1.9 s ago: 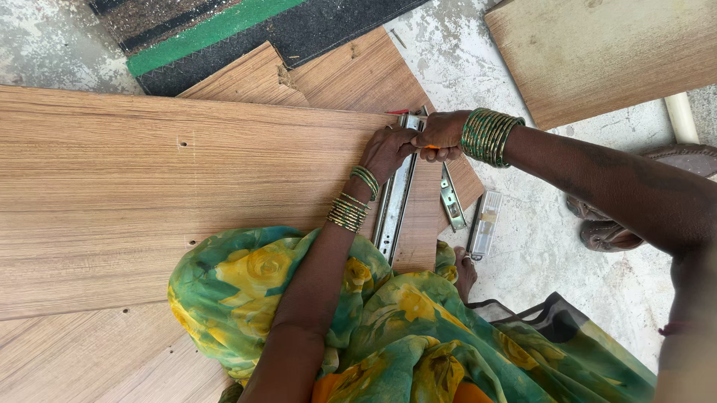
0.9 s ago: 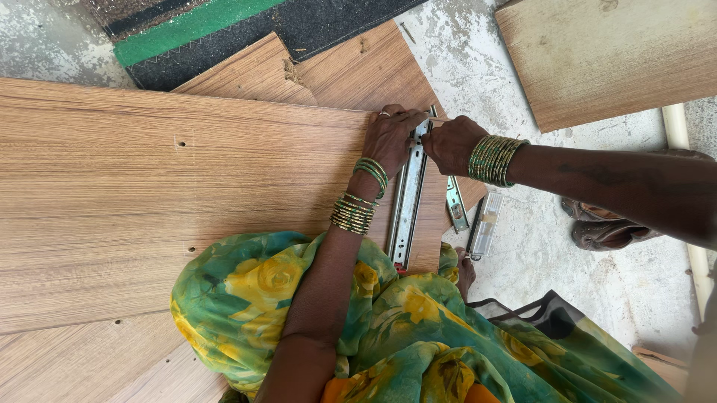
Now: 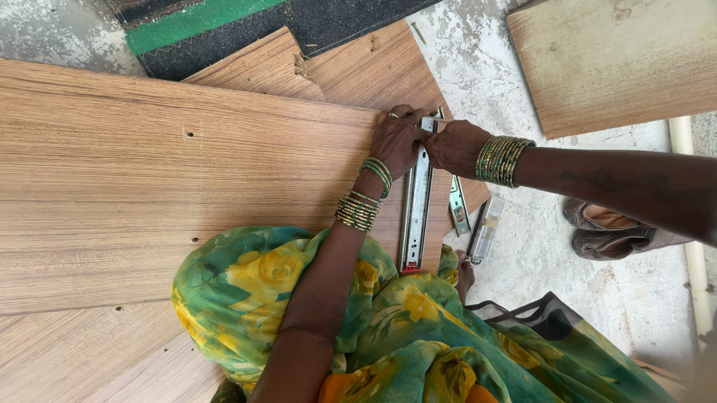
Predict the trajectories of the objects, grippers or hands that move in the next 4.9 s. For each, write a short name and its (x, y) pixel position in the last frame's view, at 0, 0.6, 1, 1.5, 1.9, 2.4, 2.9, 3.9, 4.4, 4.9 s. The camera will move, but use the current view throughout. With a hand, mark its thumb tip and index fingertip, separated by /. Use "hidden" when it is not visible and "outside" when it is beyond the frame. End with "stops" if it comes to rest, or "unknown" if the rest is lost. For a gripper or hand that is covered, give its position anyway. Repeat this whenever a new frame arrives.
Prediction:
silver drawer slide with red end: (418, 196) (417, 192) (416, 194) (417, 200) (418, 197) (407, 195) (432, 189) (432, 199) (443, 194) (436, 188)
left hand: (419, 146)/(429, 143) (430, 142)/(435, 134) (426, 144)/(432, 140) (423, 148)/(426, 152) (431, 144)/(437, 138) (424, 147)/(429, 139) (424, 146)/(430, 135) (418, 158)/(426, 153) (423, 160)/(423, 156) (426, 152)/(431, 143)
right hand: (438, 159)/(456, 156) (431, 134)/(439, 152) (430, 141)/(446, 152) (444, 156)/(440, 150) (432, 138)/(443, 113) (472, 134)/(445, 150) (453, 130)/(440, 160) (436, 153)/(446, 169) (439, 163)/(453, 170) (473, 141)/(456, 123)

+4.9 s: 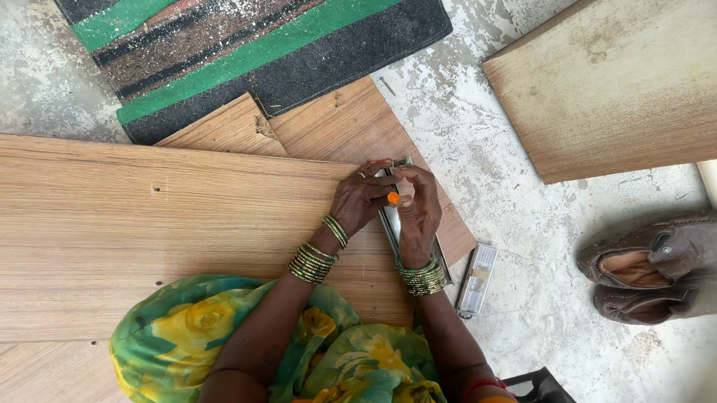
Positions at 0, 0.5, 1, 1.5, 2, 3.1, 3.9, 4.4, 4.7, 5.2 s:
silver drawer slide with red end: (400, 236) (402, 242) (417, 224) (417, 217) (428, 184) (424, 183) (422, 186) (422, 187) (422, 192) (426, 187)
left hand: (391, 199)/(395, 190) (379, 199)/(387, 198) (376, 198)/(387, 191) (381, 201)/(384, 198) (378, 202)/(377, 195) (363, 215)/(375, 177) (363, 215)/(377, 183) (363, 215)/(376, 180) (364, 215)/(378, 185) (367, 214)/(378, 189)
right hand: (406, 199)/(402, 176) (398, 194)/(411, 180) (393, 185)/(392, 219) (391, 182)/(393, 214) (386, 178)/(394, 205) (399, 174)/(402, 207) (411, 178)/(384, 182) (407, 181)/(395, 213) (381, 188)/(393, 218) (369, 189)/(397, 202)

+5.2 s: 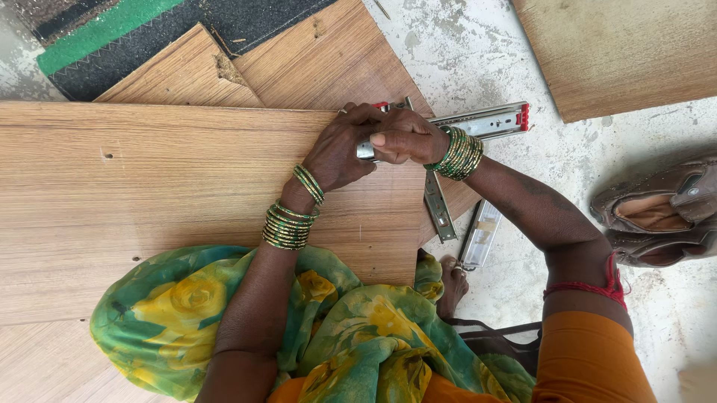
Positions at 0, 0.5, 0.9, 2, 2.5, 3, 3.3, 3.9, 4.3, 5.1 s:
orange-handled screwdriver: (400, 150) (394, 148) (406, 162) hidden (404, 151) (400, 148) (403, 151) (406, 154) (417, 147) (415, 156)
right hand: (378, 136)/(411, 151) (423, 136)/(394, 135) (430, 138)/(407, 172) (374, 159)/(399, 182) (406, 163)/(390, 156) (402, 156)/(388, 139) (402, 159)/(390, 143) (403, 164)/(390, 152) (413, 157)/(401, 145) (387, 156)/(392, 139)

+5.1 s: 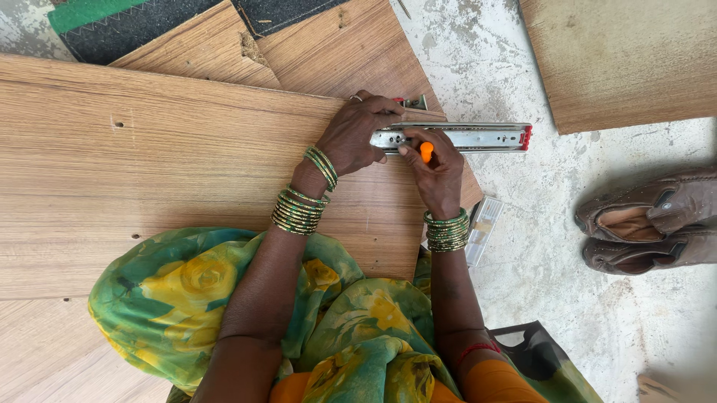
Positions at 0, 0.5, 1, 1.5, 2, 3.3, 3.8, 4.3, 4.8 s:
silver drawer slide with red end: (451, 138) (450, 139) (453, 141) (448, 141) (463, 136) (468, 129) (466, 132) (462, 138) (461, 141)
orange-handled screwdriver: (427, 151) (420, 155) (429, 158) (432, 177) (401, 182) (522, 174) (521, 180) (523, 190) (525, 196)
small metal screw: hidden hidden hidden (419, 157) (373, 183) stops
left hand: (383, 166)/(399, 122) (380, 157)/(400, 121) (376, 152)/(400, 121) (379, 151)/(389, 125) (380, 147)/(399, 119) (395, 125)/(394, 102) (394, 121)/(392, 95) (387, 123)/(392, 95) (383, 112)/(391, 97)
right hand: (399, 150)/(406, 133) (402, 140)/(407, 139) (416, 138)/(415, 140) (435, 153)/(424, 156) (376, 180)/(377, 175) (533, 145)/(530, 139) (532, 158)/(537, 139) (528, 165)/(534, 146) (523, 174)/(535, 152)

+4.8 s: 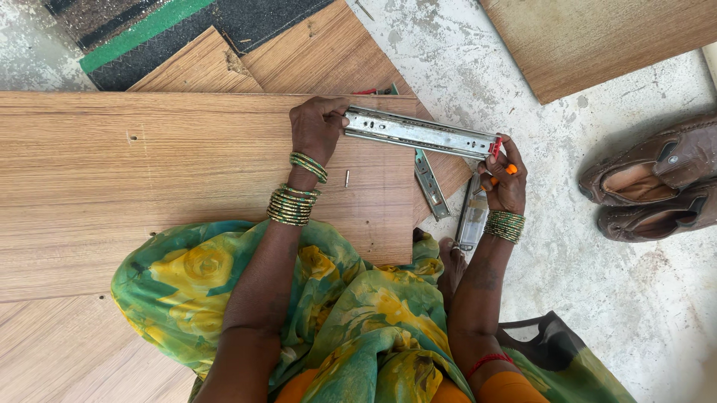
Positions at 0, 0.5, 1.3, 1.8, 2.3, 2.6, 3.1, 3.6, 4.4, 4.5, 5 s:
silver drawer slide with red end: (422, 134) (419, 139) (410, 152) (399, 146) (420, 151) stops
orange-handled screwdriver: (497, 178) (499, 182) (485, 197) (483, 173) (410, 160) (414, 163) (427, 167) (440, 175) (445, 189) (444, 189) (449, 180)
small metal screw: (347, 179) (347, 179) (347, 179) (347, 179) (353, 170) (360, 166) (368, 166) (403, 191) (409, 193) (407, 194) (415, 188)
left hand: (343, 117)/(347, 103) (343, 115)/(349, 98) (340, 106)/(349, 93) (341, 109)/(347, 95) (357, 181)/(349, 174) (356, 174)/(353, 172) (366, 171)/(361, 167) (400, 197)/(401, 189) (406, 198)/(406, 186) (406, 196)/(407, 184) (412, 195)/(408, 186)
right hand: (490, 157)/(500, 135) (480, 171)/(493, 147) (461, 207)/(466, 170) (484, 151)/(475, 150) (417, 134)/(406, 124) (436, 132)/(419, 127) (447, 134)/(437, 132) (471, 143)/(455, 141) (467, 157)/(456, 160) (470, 158)/(458, 162) (477, 150)/(464, 156)

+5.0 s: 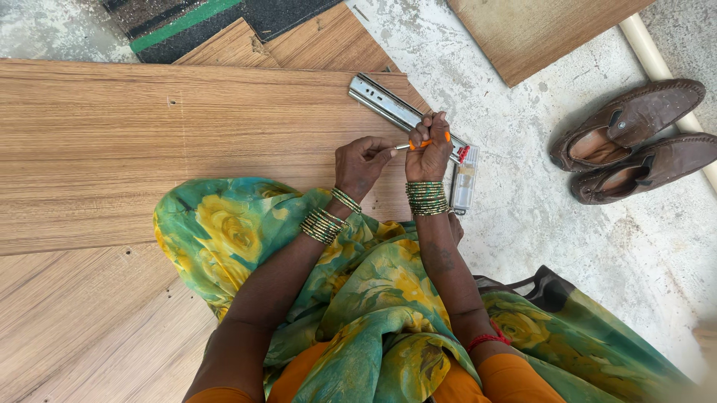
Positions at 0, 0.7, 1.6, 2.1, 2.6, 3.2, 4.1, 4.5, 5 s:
silver drawer slide with red end: (410, 119) (410, 119) (410, 119) (410, 119) (410, 119) (410, 119) (390, 133) (388, 135) (370, 157)
orange-handled screwdriver: (425, 143) (450, 142) (368, 113) (370, 95) hidden hidden hidden hidden hidden
left hand: (394, 153)/(390, 147) (409, 145)/(409, 145) (358, 126)/(359, 121) (339, 125)/(337, 113) (337, 123)/(334, 110) (337, 124)/(335, 111) (338, 127)/(332, 96) (339, 124)/(333, 95) (344, 118)/(343, 102)
right hand: (444, 113)/(435, 121) (475, 111)/(464, 115) (373, 119)/(360, 103) (370, 102)/(365, 90) (367, 104)/(362, 94) (368, 112)/(370, 106) (363, 122)/(372, 120) (357, 118)/(364, 115) (358, 116)/(367, 112)

